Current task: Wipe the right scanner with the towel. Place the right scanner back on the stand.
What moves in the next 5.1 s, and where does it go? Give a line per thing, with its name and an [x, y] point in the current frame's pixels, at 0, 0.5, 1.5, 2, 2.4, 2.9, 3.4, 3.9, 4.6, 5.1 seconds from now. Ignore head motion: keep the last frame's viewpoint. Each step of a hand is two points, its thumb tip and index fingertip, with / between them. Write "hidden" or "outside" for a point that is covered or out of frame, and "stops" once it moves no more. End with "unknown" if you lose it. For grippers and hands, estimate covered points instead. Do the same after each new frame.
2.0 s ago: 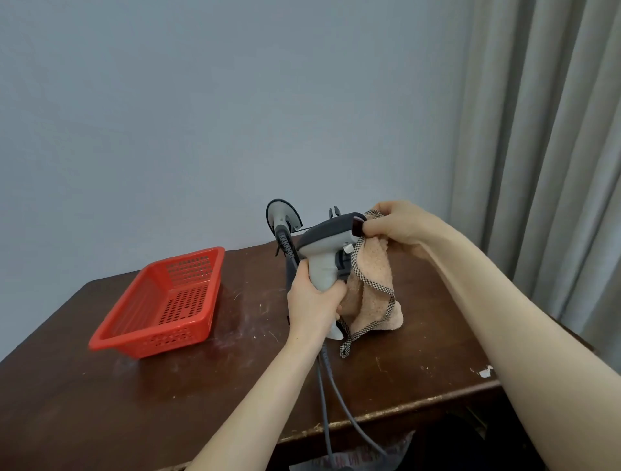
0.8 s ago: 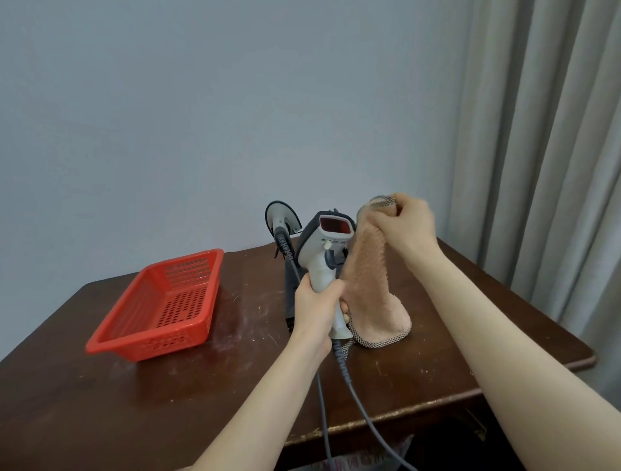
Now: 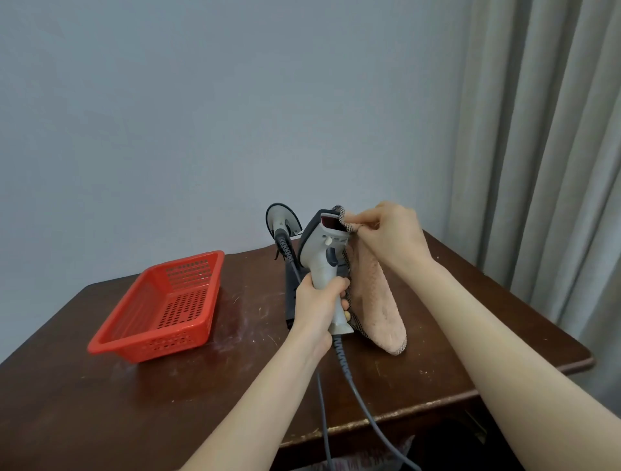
gray corded barcode scanner: [322, 259] [321, 250] [331, 220] [340, 185] [345, 183] [340, 195] [336, 194] [335, 200] [340, 208] [338, 208]
peach towel with checkered trim: [374, 289] [377, 291] [413, 321] stops
left hand: [347, 283]/[339, 280] [344, 272]/[337, 270] [340, 236]/[341, 224] [337, 202]/[341, 182] [320, 219]/[307, 203] [349, 248]/[328, 238] [346, 240]/[332, 243] [340, 240]/[337, 241] [345, 239]/[340, 242] [343, 238]/[334, 237]
right hand: [359, 219]/[346, 213] [355, 219]/[334, 210] [379, 238]/[378, 226] [329, 205]/[333, 216] [343, 198]/[346, 211] [341, 202]/[344, 213] [338, 200]/[342, 202] [335, 203]/[340, 200] [347, 215]/[348, 220] [342, 216]/[344, 219]

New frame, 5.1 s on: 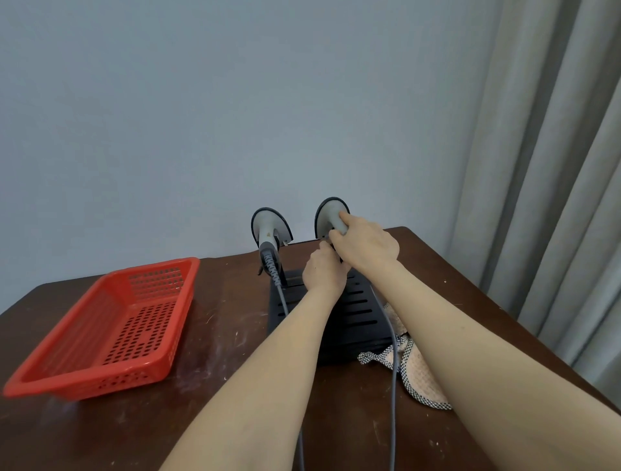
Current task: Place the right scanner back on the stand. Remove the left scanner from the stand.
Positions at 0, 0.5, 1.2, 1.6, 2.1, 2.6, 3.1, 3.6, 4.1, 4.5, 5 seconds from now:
gray corded barcode scanner: [268, 233] [268, 233] [268, 233] [268, 233] [262, 236] [266, 232] [268, 229] [268, 212] [272, 219] [288, 232] [301, 249]
left hand: [339, 255]/[328, 252] [336, 253]/[331, 245] [312, 243]/[313, 221] [249, 221]/[254, 186] [265, 269]/[247, 252] [286, 268]/[275, 261] [278, 273]/[275, 265] [283, 272]/[274, 257] [260, 229]/[273, 252] [295, 242]/[307, 250] [312, 263]/[320, 273]
right hand: [340, 232]/[342, 235] [335, 230]/[344, 224] [328, 243]/[348, 211] [296, 212]/[306, 179] [256, 221]/[287, 217] [264, 235]/[272, 249] [266, 236]/[275, 231] [264, 213]/[278, 199] [268, 225]/[283, 206] [283, 252]/[298, 220] [420, 282]/[409, 270]

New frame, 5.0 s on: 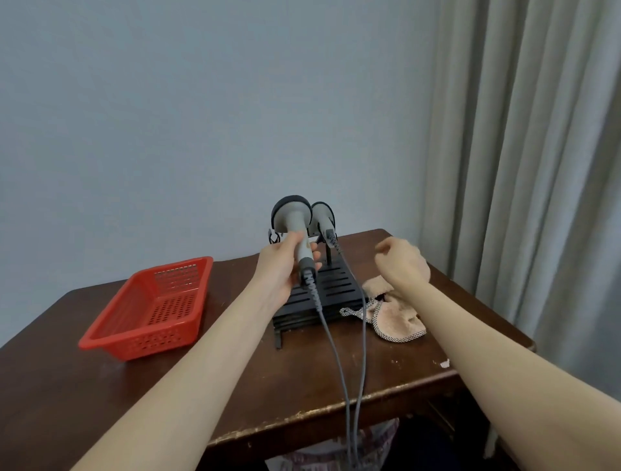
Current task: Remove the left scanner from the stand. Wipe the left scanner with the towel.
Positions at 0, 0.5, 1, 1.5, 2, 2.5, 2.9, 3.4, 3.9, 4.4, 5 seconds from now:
gray corded barcode scanner: [296, 226] [299, 234] [287, 232] [288, 233] [305, 237] [315, 257] [311, 265] [305, 268] [307, 269] [302, 269] [297, 270]
peach towel with checkered trim: [394, 313] [392, 309] [364, 251] [359, 304] stops
left hand: [303, 237]/[309, 244] [300, 248]/[308, 252] [290, 245]/[301, 249] [296, 246]/[305, 254] [317, 262]/[314, 248] [223, 269]/[236, 264] [201, 261]/[242, 263] [194, 259]/[234, 262] [193, 257]/[234, 260] stops
right hand: [381, 254]/[374, 247] [383, 278]/[393, 284] [380, 216]/[379, 219] [347, 228]/[352, 233] [294, 241]/[284, 249] [305, 258]/[296, 272] [298, 264]/[300, 279] [290, 268]/[298, 284] [292, 267]/[299, 284] [285, 265]/[283, 287] [280, 270]/[290, 287]

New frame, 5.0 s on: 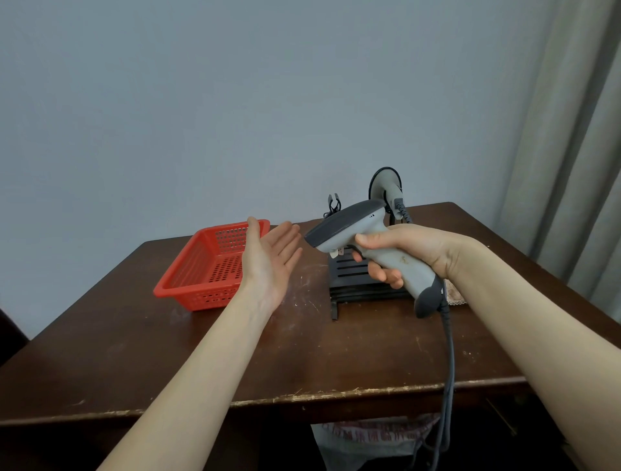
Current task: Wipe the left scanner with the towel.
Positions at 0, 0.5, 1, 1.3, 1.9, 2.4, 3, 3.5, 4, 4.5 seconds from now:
gray corded barcode scanner: [375, 242] [373, 243] [372, 241] [364, 224] [372, 190] [370, 190] [355, 198] [353, 193] [356, 187] [350, 193]
peach towel with checkered trim: [454, 294] [454, 294] [454, 294] [454, 294] [454, 294] [457, 267] [444, 197] [388, 179] [392, 190] [383, 176]
left hand: [255, 216]/[291, 224] [255, 216]/[292, 223] [256, 215]/[292, 223] [303, 224]/[327, 237] [384, 194]/[394, 208] [379, 195]/[386, 212] [378, 215]/[373, 219] [377, 220]/[378, 220] [377, 217]/[377, 218] [371, 219]/[377, 220]
right hand: [350, 240]/[358, 259] [349, 237]/[348, 261] [350, 236]/[352, 258] [346, 204]/[336, 231] [373, 167]/[369, 194] [449, 250]/[475, 253] [439, 153]/[458, 175] [376, 170]/[354, 154] [391, 180]/[380, 164] [361, 174]/[347, 159]

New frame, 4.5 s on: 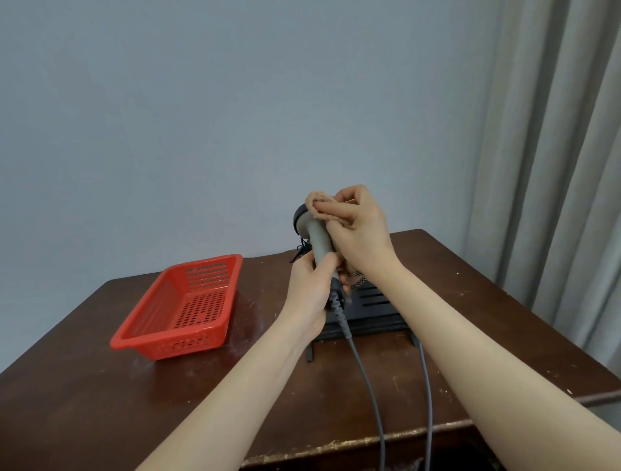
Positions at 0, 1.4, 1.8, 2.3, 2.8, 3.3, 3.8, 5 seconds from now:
gray corded barcode scanner: [317, 233] [316, 239] [318, 240] [308, 239] [307, 238] [307, 241] [311, 241] [315, 243]
peach towel with checkered trim: [340, 230] [347, 271] [346, 261] [352, 289] [349, 290] [349, 286] [346, 265] [368, 312]
left hand: [339, 258]/[345, 259] [344, 275]/[340, 264] [342, 277]/[343, 268] [332, 282]/[342, 259] [334, 279]/[337, 262] [328, 250]/[335, 265] [313, 244]/[335, 261] [297, 244]/[325, 264]
right hand: [328, 213]/[313, 199] [327, 232]/[309, 227] [340, 223]/[329, 222] [327, 266]/[312, 263] [323, 264]/[311, 265] [323, 249]/[319, 249] [327, 227]/[322, 225] [339, 260]/[332, 268]

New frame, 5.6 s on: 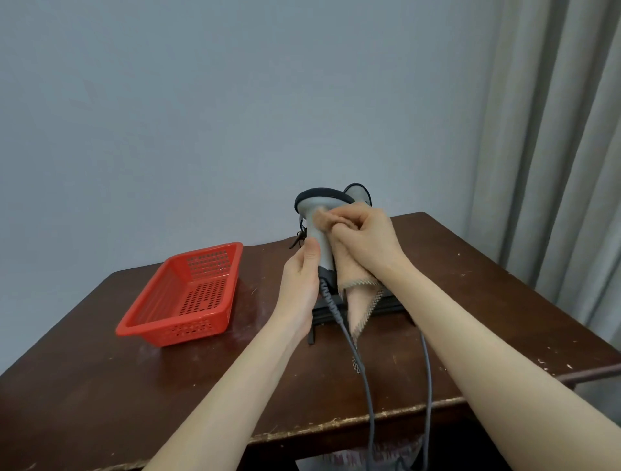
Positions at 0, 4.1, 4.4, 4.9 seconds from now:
gray corded barcode scanner: [318, 223] [356, 220] [352, 216] [357, 216]
peach towel with checkered trim: [354, 274] [319, 262] [325, 250] [351, 292]
left hand: [317, 233]/[338, 248] [315, 222]/[322, 223] [311, 208]/[318, 193] [350, 250]/[365, 234]
right hand: [336, 225]/[319, 218] [357, 184]/[329, 227] [362, 178]/[327, 223] [366, 180]/[324, 216]

